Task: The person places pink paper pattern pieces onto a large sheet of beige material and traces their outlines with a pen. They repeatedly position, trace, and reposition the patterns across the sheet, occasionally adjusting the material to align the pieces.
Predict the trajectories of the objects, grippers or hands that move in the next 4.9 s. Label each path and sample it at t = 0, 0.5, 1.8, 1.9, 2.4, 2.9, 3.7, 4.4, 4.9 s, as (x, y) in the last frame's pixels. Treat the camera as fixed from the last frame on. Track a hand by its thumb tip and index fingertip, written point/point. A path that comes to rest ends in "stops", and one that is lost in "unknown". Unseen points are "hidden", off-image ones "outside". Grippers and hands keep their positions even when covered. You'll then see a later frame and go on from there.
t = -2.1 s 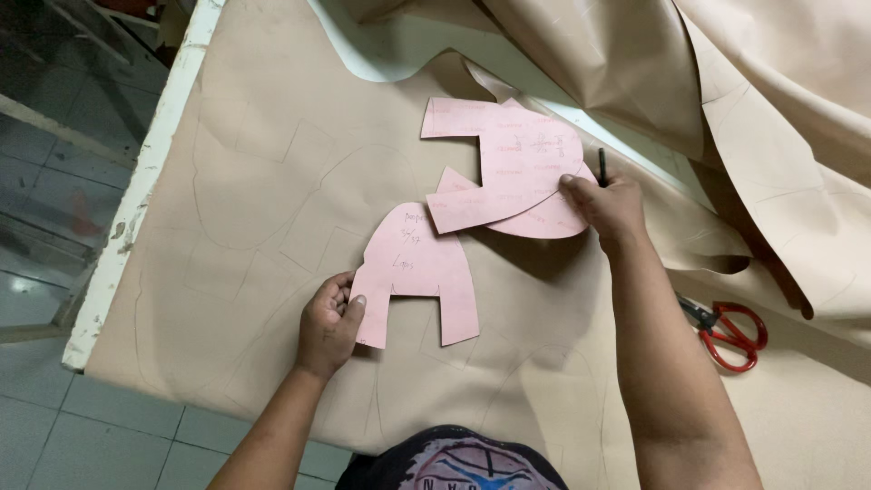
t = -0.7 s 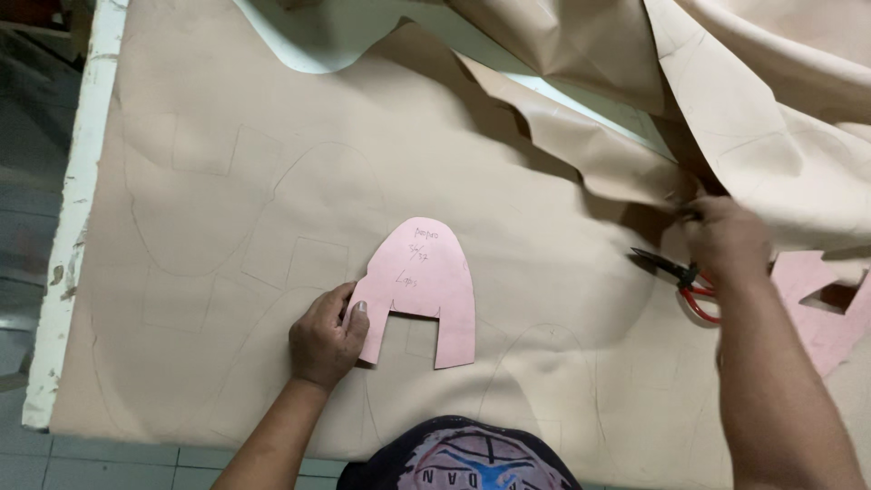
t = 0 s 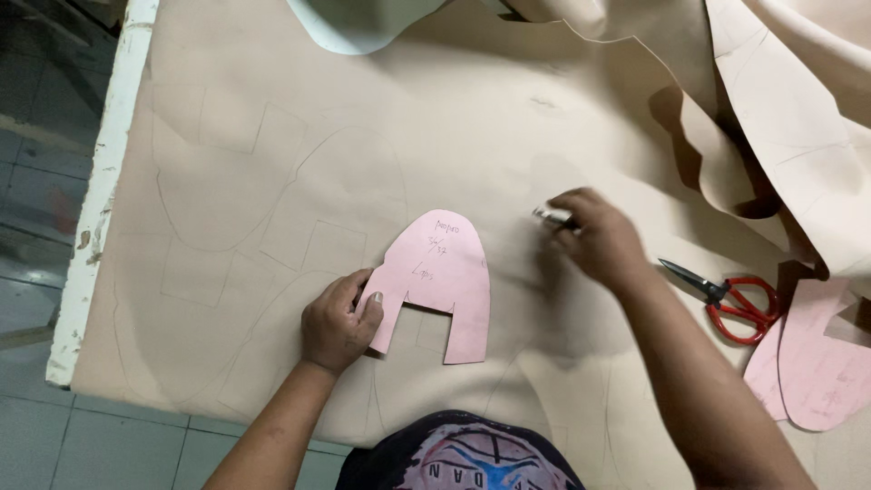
pink U-shaped paper pattern: (435, 276) (454, 296) (502, 255) (490, 254) (467, 249) stops
dark pen: (555, 218) (529, 289) (589, 253) (571, 249) (542, 240) (549, 224) stops
left hand: (375, 294)/(368, 272) (385, 313)/(394, 294) (376, 281)/(378, 247) (393, 275)/(393, 237) (414, 267)/(407, 215) (409, 276)/(410, 160) (416, 247)/(414, 157) (417, 235)/(419, 163) (406, 223)/(414, 170)
right hand: (554, 234)/(552, 206) (507, 301)/(509, 292) (557, 256)/(554, 254) (538, 256)/(540, 254) (508, 255)/(530, 253) (524, 245)/(550, 206) (525, 250)/(553, 191) stops

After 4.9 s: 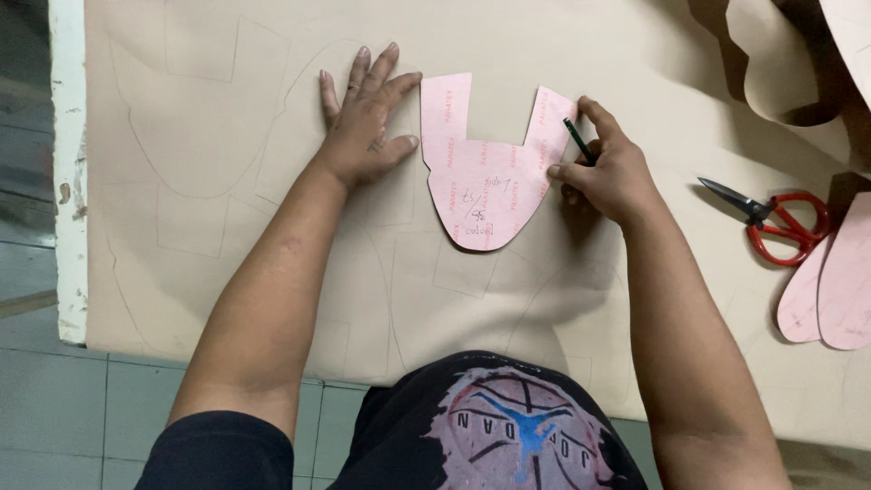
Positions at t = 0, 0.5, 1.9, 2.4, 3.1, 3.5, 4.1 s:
pink U-shaped paper pattern: (487, 176) (485, 178) (467, 197) (471, 177) (477, 172) stops
dark pen: (580, 143) (582, 137) (581, 153) (585, 113) (583, 100) (580, 98) (588, 97)
left hand: (413, 151)/(417, 86) outside (404, 323)/(401, 282) (427, 246)/(403, 184) (433, 242)/(406, 190) (425, 233)/(409, 188) (430, 231)/(410, 186)
right hand: (553, 177)/(586, 105) (551, 180)/(579, 106) (542, 176)/(575, 154) (551, 131)/(569, 112) (556, 123)/(566, 109) stops

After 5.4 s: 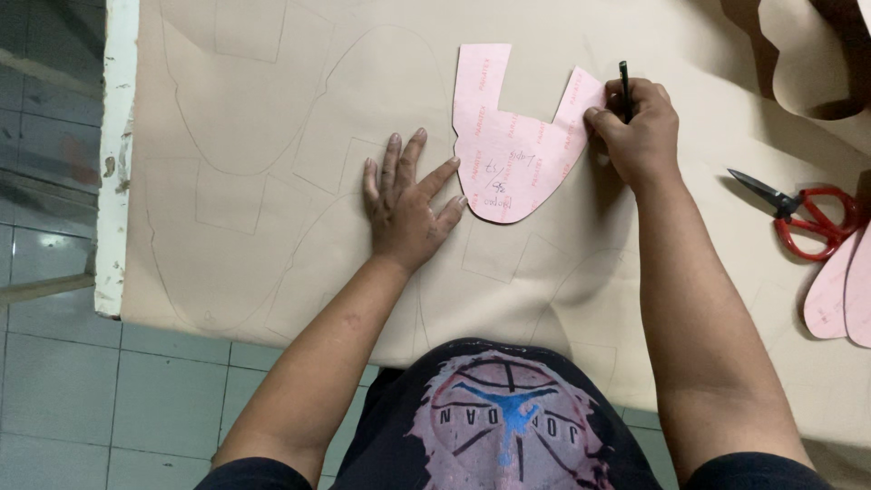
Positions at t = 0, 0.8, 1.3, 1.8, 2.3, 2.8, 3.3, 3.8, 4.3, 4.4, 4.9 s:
pink U-shaped paper pattern: (513, 152) (513, 154) (515, 153) (515, 153) (517, 150) (517, 127) (513, 149) (517, 147) (510, 146) (513, 147) (521, 142)
dark pen: (626, 91) (625, 91) (626, 90) (621, 90) (570, 69) (454, 154) (469, 6) (507, 9) (528, 89) (544, 93) (612, 36)
left hand: (465, 206)/(456, 167) (469, 207)/(456, 167) (469, 205)/(456, 166) (469, 205)/(456, 164) (501, 206)/(497, 184) (506, 218)/(508, 183) (477, 147)/(466, 100) (477, 174)/(474, 96) (481, 178)/(476, 100) (478, 175)/(481, 102) (482, 162)/(543, 126)
right hand: (591, 112)/(609, 94) (594, 113)/(607, 92) (594, 113)/(608, 97) (593, 114)/(609, 104) (547, 88)/(554, 90) (446, 165)/(457, 164) (448, 20)/(453, 23) (485, 14)/(489, 17) (511, 83)/(515, 86) (528, 97)/(532, 99) (593, 42)/(597, 48)

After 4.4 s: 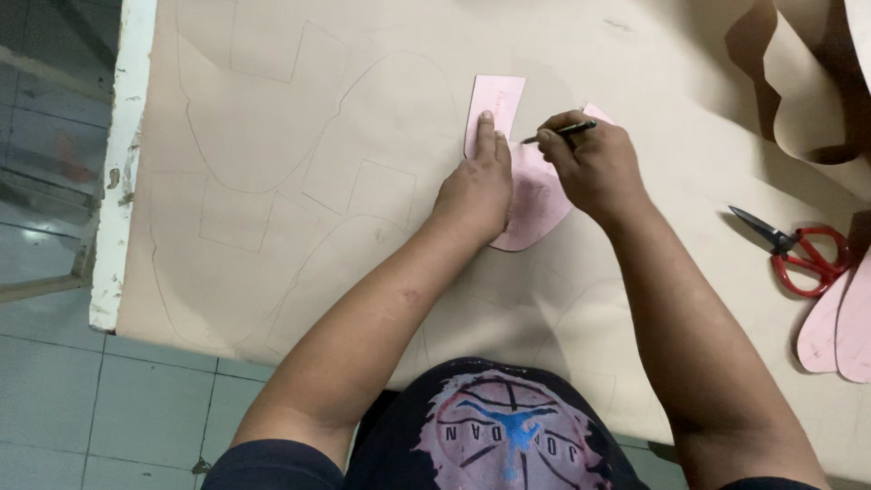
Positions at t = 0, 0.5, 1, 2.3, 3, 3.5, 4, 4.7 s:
pink U-shaped paper pattern: (527, 180) (535, 176) (537, 178) (534, 175) (549, 198) (670, 213) stops
dark pen: (561, 132) (629, 81) (646, 94) (485, 203) (655, 140) (779, 277) (744, 262) (747, 254)
left hand: (491, 205)/(497, 134) (496, 194)/(556, 162) (489, 197)/(556, 158) (486, 160)/(497, 144) (517, 165)/(502, 144) (601, 227)/(625, 203) (577, 262)/(588, 235) (580, 260)/(590, 235)
right hand: (545, 135)/(548, 136) (610, 85)/(613, 90) (631, 94)/(631, 97) (474, 211)/(491, 210) (629, 164)/(635, 143) (730, 270)/(736, 256) (710, 269)/(718, 263) (710, 264)/(721, 257)

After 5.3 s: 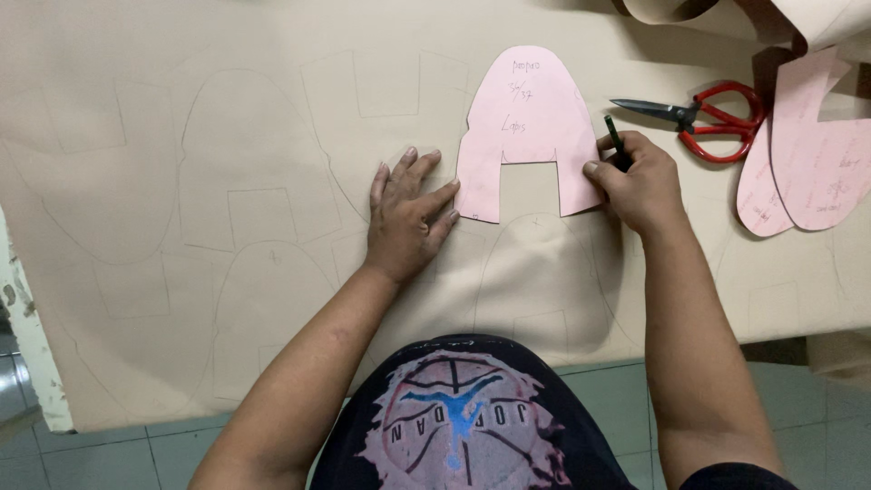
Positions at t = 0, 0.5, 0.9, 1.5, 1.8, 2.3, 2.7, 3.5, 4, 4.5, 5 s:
dark pen: (616, 142) (619, 142) (618, 143) (618, 143) (618, 144) (615, 144) (620, 122) (450, 166) (529, 6) (639, 157) (638, 212)
left hand: (455, 216)/(457, 190) (457, 217)/(459, 192) (458, 217)/(459, 194) (458, 216)/(459, 192) (458, 216)/(457, 190) (456, 217)/(455, 190) (488, 208)/(486, 185) (503, 236)/(512, 214) (479, 176)/(497, 112) (483, 160)/(539, 107) (482, 160)/(540, 111)
right hand: (589, 167)/(599, 155) (591, 165)/(600, 154) (590, 165)/(599, 151) (590, 164)/(599, 150) (590, 165)/(599, 152) (588, 164)/(597, 153) (591, 142)/(604, 127) (437, 176)/(450, 177) (510, 10)/(512, 11) (617, 153)/(622, 148) (616, 208)/(625, 203)

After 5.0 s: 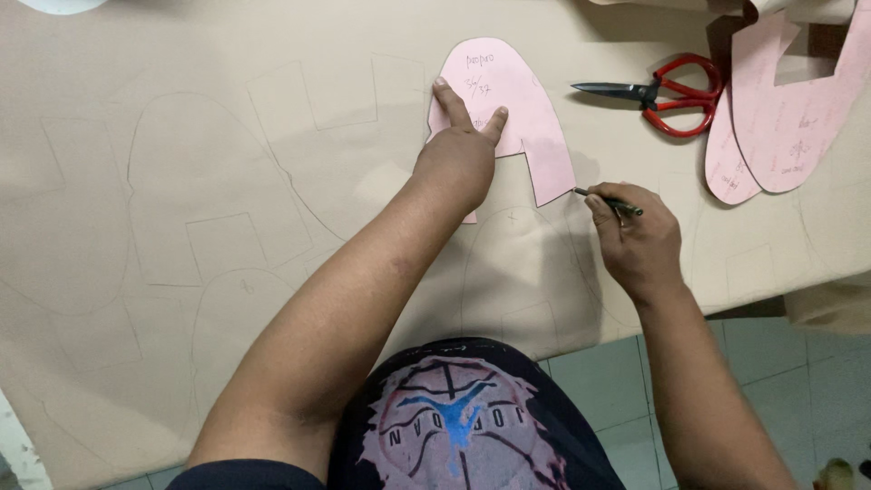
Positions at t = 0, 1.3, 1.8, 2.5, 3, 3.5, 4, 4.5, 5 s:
dark pen: (610, 201) (509, 187) (504, 244) (648, 197) (693, 249) (792, 311) (822, 336) (835, 339) (847, 338)
large beige material sheet: (395, 184) (395, 184) (395, 184) (395, 184) (395, 184) (434, 193) (445, 193) (455, 184) (490, 175)
left hand: (447, 163)/(501, 106) (444, 153)/(486, 113) (436, 152)/(485, 112) (438, 253)/(438, 219) (354, 395)/(330, 395) (415, 426)/(433, 415) (429, 429)/(445, 428) (429, 427)/(440, 427) (438, 426)/(449, 428)
right hand: (588, 199)/(596, 193) (488, 188)/(489, 177) (484, 245)/(485, 235) (630, 213)/(646, 183) (677, 259)/(692, 242) (779, 310)/(761, 331) (788, 323)/(783, 330) (798, 325)/(797, 332) (812, 323)/(810, 332)

